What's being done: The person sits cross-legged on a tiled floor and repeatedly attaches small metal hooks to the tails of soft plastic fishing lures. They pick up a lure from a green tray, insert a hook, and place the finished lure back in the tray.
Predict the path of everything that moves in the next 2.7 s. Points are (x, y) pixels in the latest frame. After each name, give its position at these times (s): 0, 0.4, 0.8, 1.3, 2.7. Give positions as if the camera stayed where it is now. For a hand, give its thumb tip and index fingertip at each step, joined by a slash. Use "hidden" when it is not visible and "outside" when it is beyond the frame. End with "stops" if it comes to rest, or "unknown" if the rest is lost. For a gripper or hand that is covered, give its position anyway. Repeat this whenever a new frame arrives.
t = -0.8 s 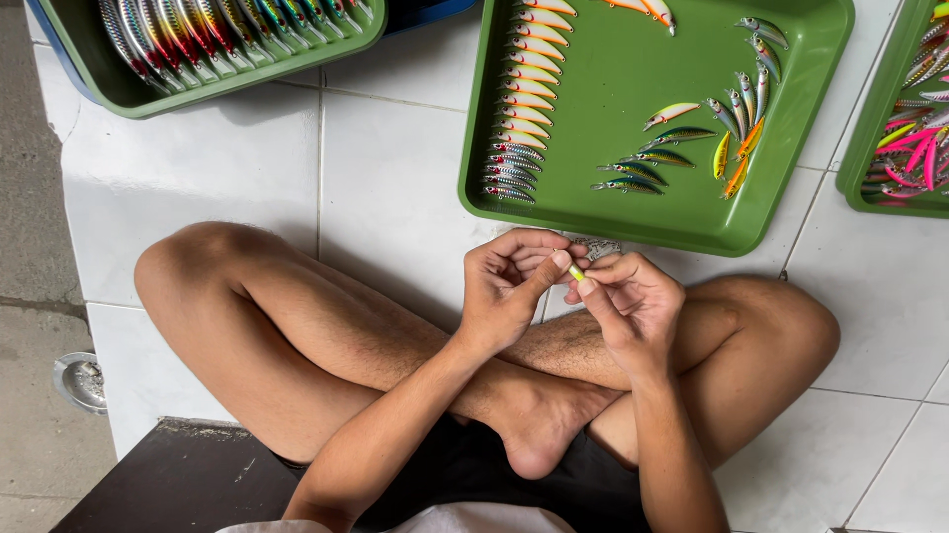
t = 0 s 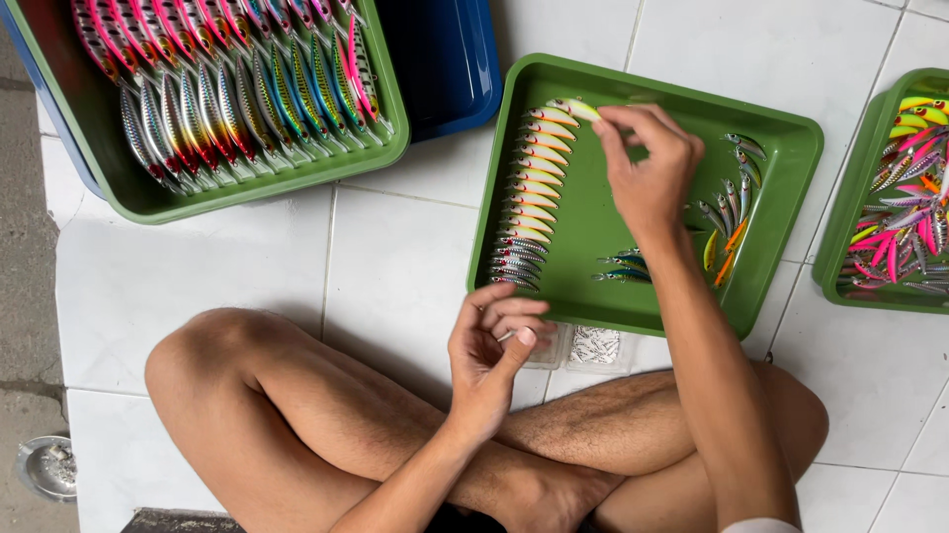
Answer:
small yellow fishing lure: (578, 110) (557, 96) stops
left hand: (530, 331)/(513, 293) (547, 333)/(543, 313) (550, 333)/(549, 316) stops
right hand: (600, 118)/(598, 114) (587, 102)/(577, 98) (582, 104)/(579, 102) (587, 105)/(578, 99) (596, 109)/(589, 100)

